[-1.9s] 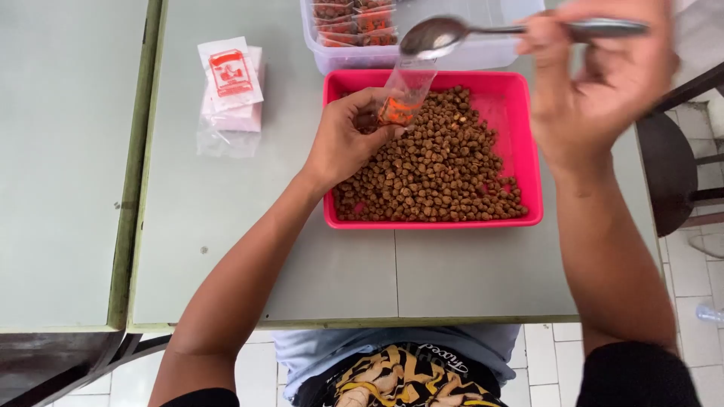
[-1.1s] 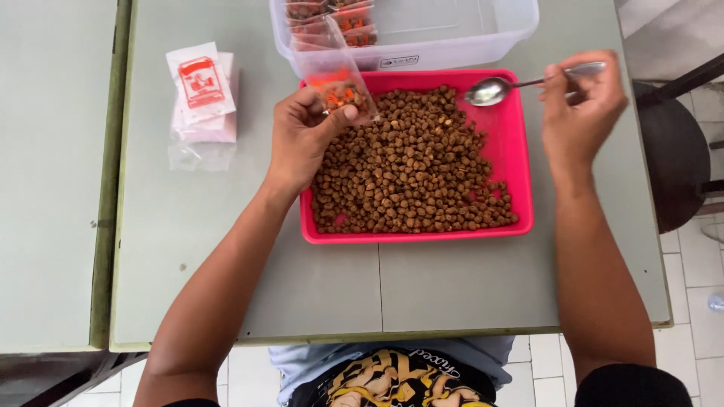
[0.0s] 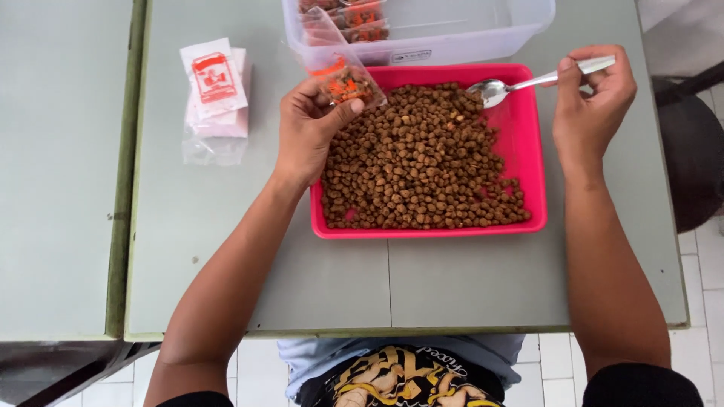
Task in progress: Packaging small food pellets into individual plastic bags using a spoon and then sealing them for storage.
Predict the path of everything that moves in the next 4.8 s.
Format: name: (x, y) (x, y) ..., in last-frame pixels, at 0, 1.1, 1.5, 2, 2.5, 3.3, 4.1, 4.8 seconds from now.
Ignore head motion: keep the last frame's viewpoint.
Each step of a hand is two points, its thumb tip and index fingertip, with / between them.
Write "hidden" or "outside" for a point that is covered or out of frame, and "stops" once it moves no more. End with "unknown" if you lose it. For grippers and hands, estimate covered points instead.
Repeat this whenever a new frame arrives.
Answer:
metal spoon: (534, 81) (551, 84) (555, 66) (588, 14) (531, 102) (513, 110) stops
small clear plastic bag with orange print: (339, 66) (350, 74) (384, 103) (377, 100) (369, 91) outside outside outside
left hand: (362, 103)/(356, 85) (378, 114)/(370, 96) (392, 137)/(386, 111) (389, 137)/(387, 107) (379, 119)/(377, 107) outside outside outside
right hand: (567, 58)/(572, 60) (592, 59)/(600, 55) (614, 26)/(633, 21) (667, 8)/(672, 6) (556, 85)/(581, 77) outside outside outside

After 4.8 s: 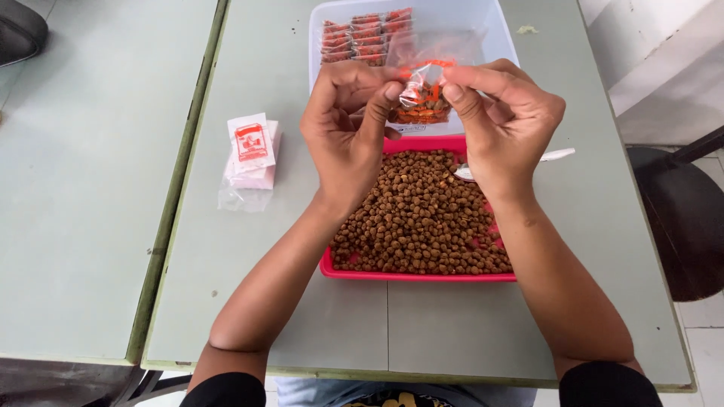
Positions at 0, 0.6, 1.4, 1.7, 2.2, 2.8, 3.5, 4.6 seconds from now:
small clear plastic bag with orange print: (422, 83) (431, 62) (421, 90) (414, 96) (428, 83) (452, 72) (405, 61) (399, 58)
left hand: (394, 85)/(379, 90) (416, 99)/(400, 58) (405, 85)/(404, 78) (398, 84)/(397, 73) (420, 102)/(405, 70) (389, 97)/(383, 82) (398, 117)/(382, 103) (398, 121)/(383, 106)
right hand: (447, 80)/(450, 72) (449, 80)/(461, 60) (449, 75)/(457, 79) (416, 110)/(437, 67) (432, 94)/(435, 67) (455, 84)/(462, 66) (415, 68)/(417, 54) (403, 72)/(411, 54)

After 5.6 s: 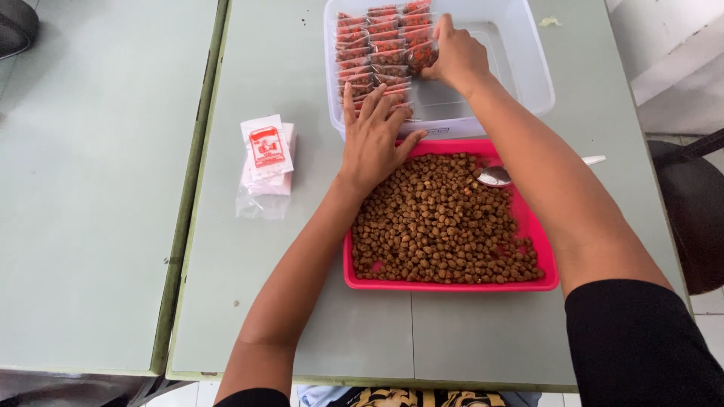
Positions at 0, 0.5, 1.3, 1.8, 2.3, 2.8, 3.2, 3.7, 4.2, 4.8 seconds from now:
small clear plastic bag with orange print: (267, 147) (267, 147) (267, 147) (267, 147) (268, 147) (265, 148) (262, 149) (261, 147) (259, 151) (251, 148)
left hand: (424, 130)/(408, 115) (425, 130)/(407, 115) (432, 134)/(406, 115) (249, 110)/(229, 101) (255, 130)/(244, 141) (259, 136)/(242, 141) (250, 134)/(235, 135) (246, 134)/(241, 131) (246, 135)/(239, 135) (234, 132)/(239, 135)
right hand: (423, 72)/(440, 39) (414, 72)/(436, 45) (465, 37)/(479, 37) (654, 111)/(660, 102) (628, 155)/(639, 145) stops

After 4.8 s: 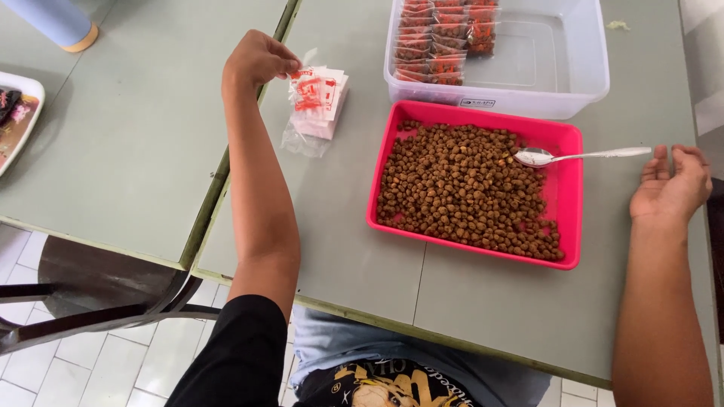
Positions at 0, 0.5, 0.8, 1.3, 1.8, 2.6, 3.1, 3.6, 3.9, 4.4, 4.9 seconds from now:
small clear plastic bag with orange print: (305, 88) (307, 92) (313, 67) (487, 140) (518, 157) (536, 146) (526, 167) (537, 139) (544, 163) (536, 162) (518, 105)
left hand: (295, 67)/(298, 71) (304, 71)/(292, 68) (321, 43)/(298, 40) (498, 108)/(498, 97) (539, 191)/(540, 129) (519, 170)/(534, 148) (499, 183)/(532, 162) (532, 127)/(552, 123) (552, 138)/(563, 157) (545, 143)/(553, 144) (522, 85)/(527, 86)
right hand: (677, 157)/(685, 150) (677, 158)/(684, 150) (677, 156)/(685, 149) (666, 143)/(662, 143) (554, 150)/(555, 152) (554, 155)/(563, 157) (504, 196)/(507, 176) (522, 183)/(530, 145) (509, 198)/(513, 168) (504, 204)/(505, 171) (634, 132)/(642, 117)

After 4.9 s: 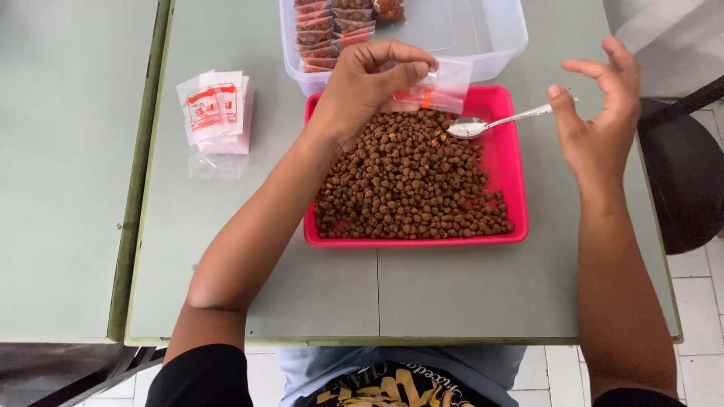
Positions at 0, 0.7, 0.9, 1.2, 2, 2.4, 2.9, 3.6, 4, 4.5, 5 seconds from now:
metal spoon: (509, 119) (505, 116) (508, 107) (518, 95) (525, 91) (467, 123) (465, 127) (473, 103) (453, 126) (475, 116) (490, 106)
small clear plastic bag with orange print: (430, 86) (404, 49) (403, 42) (405, 45) (335, 110) (341, 106) (355, 107) stops
left hand: (426, 65)/(433, 65) (390, 25)/(393, 10) (390, 22)/(394, 7) (390, 27)/(395, 13) (322, 96)/(343, 98) (318, 103)/(340, 95) (327, 108)/(347, 92) (333, 112)/(344, 84) (325, 102)/(342, 89) (330, 102)/(348, 88) (330, 104)/(348, 89)
right hand: (557, 88)/(562, 70) (524, 102)/(522, 96) (524, 96)/(548, 65) (542, 85)/(542, 87) (567, 77)/(546, 87) (483, 111)/(471, 126) (497, 107)/(488, 119) (505, 101)/(492, 108) (481, 118)/(468, 128) (510, 99)/(500, 112) (538, 89)/(522, 103)

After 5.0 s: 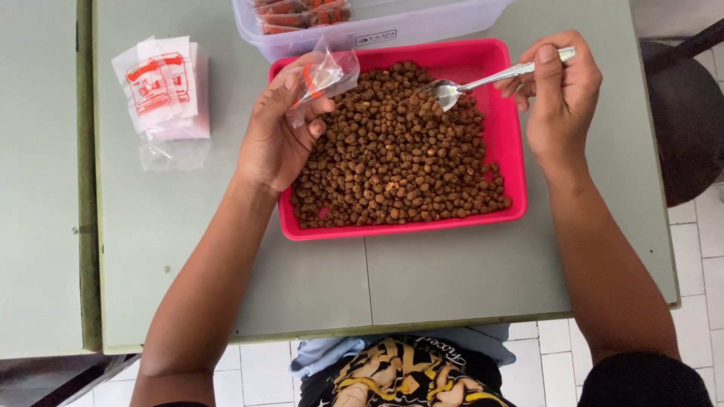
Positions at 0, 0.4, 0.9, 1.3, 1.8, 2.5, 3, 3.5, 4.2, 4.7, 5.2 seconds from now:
metal spoon: (492, 78) (492, 77) (501, 76) (493, 94) (446, 116) (506, 54) (528, 60) (510, 65) (512, 72) (516, 81) (436, 107)
small clear plastic bag with orange print: (322, 79) (323, 81) (347, 88) (364, 116) (370, 112) (340, 90) (321, 76) (335, 84) (339, 79) (364, 101) (371, 104)
left hand: (296, 78)/(318, 57) (297, 77)/(320, 59) (322, 91)/(340, 75) (342, 113)/(365, 93) (355, 137)/(377, 96) (335, 100)/(331, 79) (286, 74)/(306, 80) (318, 87)/(317, 71) (295, 74)/(318, 87) (330, 97)/(349, 90) (331, 98)/(358, 87)
right hand: (546, 46)/(526, 64) (543, 45)/(525, 62) (563, 37)/(546, 59) (558, 57)/(544, 77) (482, 123)/(473, 115) (573, 71)/(563, 64) (574, 29)/(558, 46) (553, 37)/(542, 51) (560, 38)/(548, 53) (585, 45)/(571, 56) (483, 123)/(456, 115)

